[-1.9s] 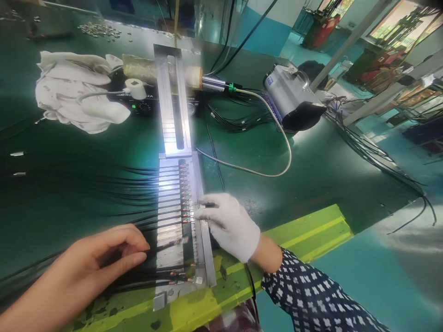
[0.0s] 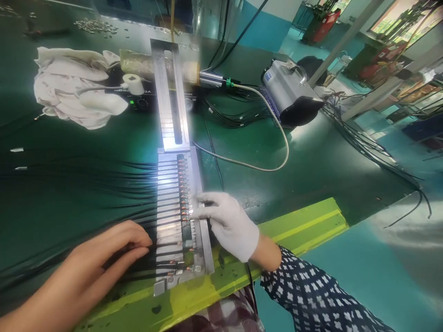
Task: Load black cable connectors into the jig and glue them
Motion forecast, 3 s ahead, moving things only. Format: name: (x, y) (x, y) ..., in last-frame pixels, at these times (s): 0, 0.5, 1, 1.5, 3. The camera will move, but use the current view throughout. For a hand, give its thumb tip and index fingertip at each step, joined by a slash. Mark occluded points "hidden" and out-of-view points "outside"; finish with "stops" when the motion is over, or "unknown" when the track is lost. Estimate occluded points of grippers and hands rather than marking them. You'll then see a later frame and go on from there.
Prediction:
black cable with connector: (151, 246) (157, 233) (152, 229) (157, 229) (157, 229)
black cable with connector: (151, 255) (151, 255) (151, 255) (153, 242) (160, 235)
left hand: (141, 250)/(144, 252) (139, 233)/(170, 231) (130, 248)/(163, 229) (149, 246)/(151, 246) (140, 242)/(171, 231)
right hand: (213, 214)/(191, 218) (214, 211)/(193, 215) (202, 221)/(186, 227) (207, 216)/(190, 223) (207, 215)/(190, 220)

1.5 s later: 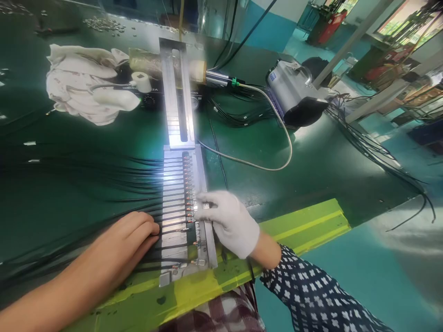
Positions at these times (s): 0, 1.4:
left hand: (155, 239)/(156, 240) (145, 235)/(175, 226)

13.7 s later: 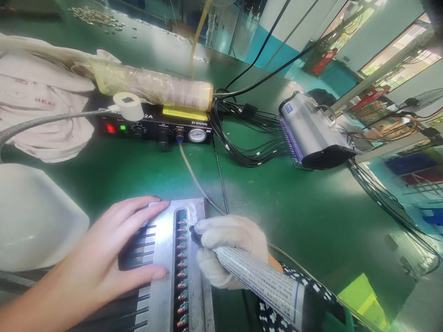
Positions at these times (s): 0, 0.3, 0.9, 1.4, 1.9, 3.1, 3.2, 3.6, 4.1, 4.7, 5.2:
glue dispenser syringe with hose: (255, 278) (255, 278) (255, 278) (252, 276) (256, 277) (261, 294) (261, 293) (260, 286) (281, 296) (263, 294) (266, 303)
right hand: (198, 244)/(203, 245) (198, 245)/(203, 244) (197, 244)/(204, 244) (199, 240)/(203, 240) (200, 242)/(205, 241) (200, 256)/(201, 257) (204, 259)/(204, 259) (201, 250)/(205, 252) (196, 263)/(204, 254) (200, 258)/(205, 260) (201, 265)/(204, 267)

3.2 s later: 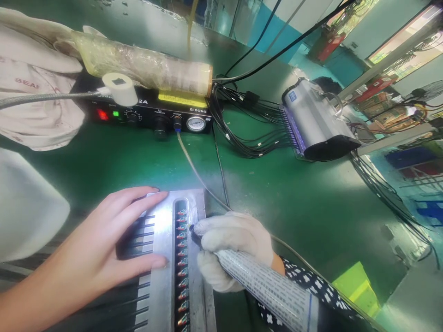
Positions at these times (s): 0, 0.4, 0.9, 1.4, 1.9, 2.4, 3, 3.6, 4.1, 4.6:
glue dispenser syringe with hose: (262, 282) (261, 275) (281, 284) (263, 283) (267, 292) (264, 282) (267, 292) (270, 302) stops
right hand: (203, 249)/(204, 248) (201, 240)/(204, 242) (196, 253)/(204, 244) (199, 248)/(204, 250) (200, 255)/(203, 257) (201, 246)/(205, 249) unknown

